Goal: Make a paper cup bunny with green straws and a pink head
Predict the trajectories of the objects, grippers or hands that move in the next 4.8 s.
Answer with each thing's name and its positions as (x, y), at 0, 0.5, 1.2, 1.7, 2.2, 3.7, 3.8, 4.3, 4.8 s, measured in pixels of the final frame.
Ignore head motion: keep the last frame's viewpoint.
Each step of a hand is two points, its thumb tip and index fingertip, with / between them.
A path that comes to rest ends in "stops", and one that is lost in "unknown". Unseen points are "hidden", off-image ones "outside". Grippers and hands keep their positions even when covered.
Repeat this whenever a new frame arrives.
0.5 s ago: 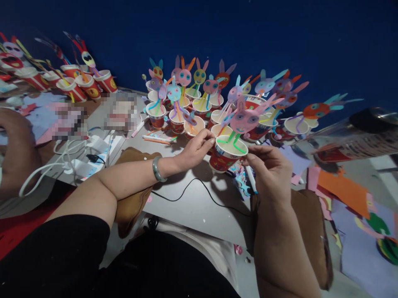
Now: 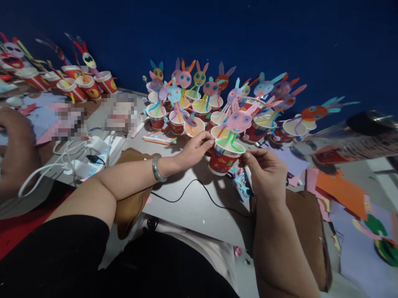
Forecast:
paper cup bunny with pink head and green straws: (229, 149) (230, 153) (228, 154) (226, 154) (218, 161) (217, 163) (216, 164) (217, 163) (221, 162)
left hand: (215, 140)/(212, 143) (221, 145)/(215, 148) (217, 147)/(213, 149) (224, 143)/(224, 142) (228, 153)/(224, 152) (222, 136)/(219, 144) (224, 140)/(220, 146) (225, 142)/(221, 147) (221, 131)/(222, 141)
right hand: (242, 152)/(245, 154) (241, 158)/(251, 162) (239, 160)/(246, 160) (237, 161)/(238, 158) (232, 165)/(232, 162) (232, 167)/(232, 163) (231, 168)/(231, 164) (232, 167)/(233, 164) (238, 163)/(239, 163)

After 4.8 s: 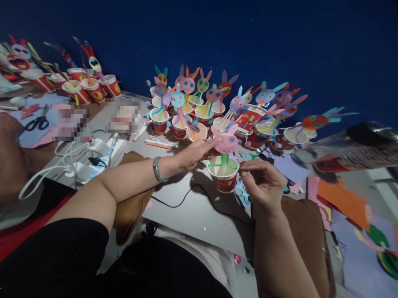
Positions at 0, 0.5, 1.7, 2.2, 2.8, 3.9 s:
paper cup bunny with pink head and green straws: (223, 169) (236, 158) (232, 156) (228, 156) (254, 148) (270, 145)
left hand: (224, 139)/(225, 148) (222, 149)/(221, 150) (222, 146)/(216, 151) (216, 146)/(216, 149) (225, 168)/(218, 170) (193, 144)/(197, 144)
right hand: (241, 170)/(242, 170) (256, 163)/(257, 164) (247, 165)/(250, 163) (243, 166)/(237, 161) (266, 160)/(265, 155) (281, 160)/(281, 154)

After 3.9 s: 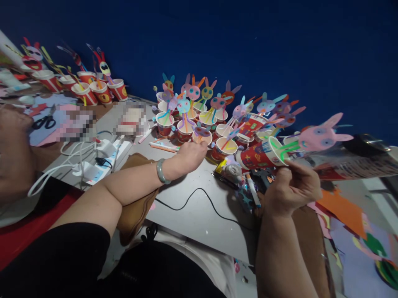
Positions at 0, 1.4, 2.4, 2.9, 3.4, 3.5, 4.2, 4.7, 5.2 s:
paper cup bunny with lilac head and orange straws: (201, 137) (207, 138) (211, 142) (210, 141) (210, 142) (210, 142) (203, 140) stops
left hand: (197, 148)/(201, 148) (208, 146)/(205, 142) (209, 153)/(203, 154) (208, 151)/(204, 152) (211, 153)/(205, 152) (210, 153)/(205, 150) (204, 148)/(199, 149) (200, 150)/(197, 152) (204, 147)/(201, 147)

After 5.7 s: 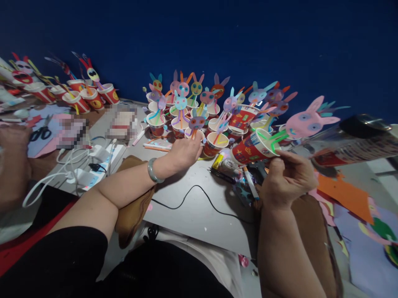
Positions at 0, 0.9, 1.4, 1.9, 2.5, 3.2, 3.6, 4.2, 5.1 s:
paper cup bunny with pink head and green straws: (262, 145) (320, 141) (304, 141) (274, 140) (277, 141) (274, 141) stops
left hand: (199, 147)/(198, 137) (207, 158)/(216, 156) unknown
right hand: (274, 158)/(275, 150) (324, 166)/(328, 161) (309, 160)/(311, 153) (281, 158)/(279, 151) stops

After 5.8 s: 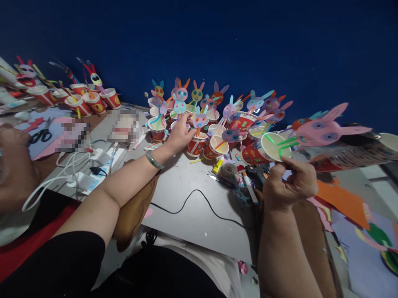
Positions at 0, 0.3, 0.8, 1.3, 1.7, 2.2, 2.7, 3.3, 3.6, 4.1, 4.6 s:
left hand: (193, 130)/(194, 115) (187, 124)/(188, 110) (207, 155)/(212, 144) (207, 153)/(217, 152) (213, 158)/(222, 157) (210, 155)/(215, 155) (190, 146)/(196, 145) (192, 144)/(199, 140) (196, 146)/(202, 142) (195, 144)/(200, 142) (194, 140)/(197, 141)

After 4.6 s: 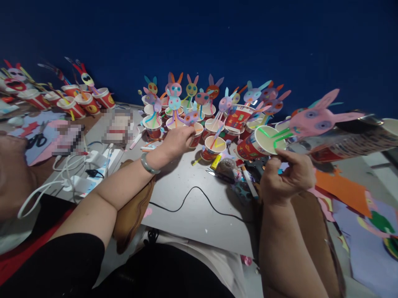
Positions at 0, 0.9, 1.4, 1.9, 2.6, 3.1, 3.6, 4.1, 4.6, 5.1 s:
paper cup bunny with pink head and green straws: (267, 142) (265, 142) (265, 142) (264, 142) (265, 142) (265, 142) (268, 142) (236, 159) (229, 162) (215, 167)
left hand: (190, 136)/(194, 137) (195, 137)/(200, 133) (195, 133)/(202, 132) (194, 133)/(201, 131) (211, 151)/(213, 148) (202, 161)/(211, 160) (216, 156)/(211, 156) (228, 178)/(219, 144) (225, 182)/(224, 146) (203, 183)/(225, 157)
right hand: (275, 159)/(272, 150) (275, 159)/(271, 151) (274, 158)/(272, 150) (273, 158)/(271, 150) (274, 158)/(271, 150) (274, 158)/(271, 151) (276, 159)/(273, 151) (251, 172)/(249, 166) (245, 174)/(240, 168) (273, 185)/(274, 173)

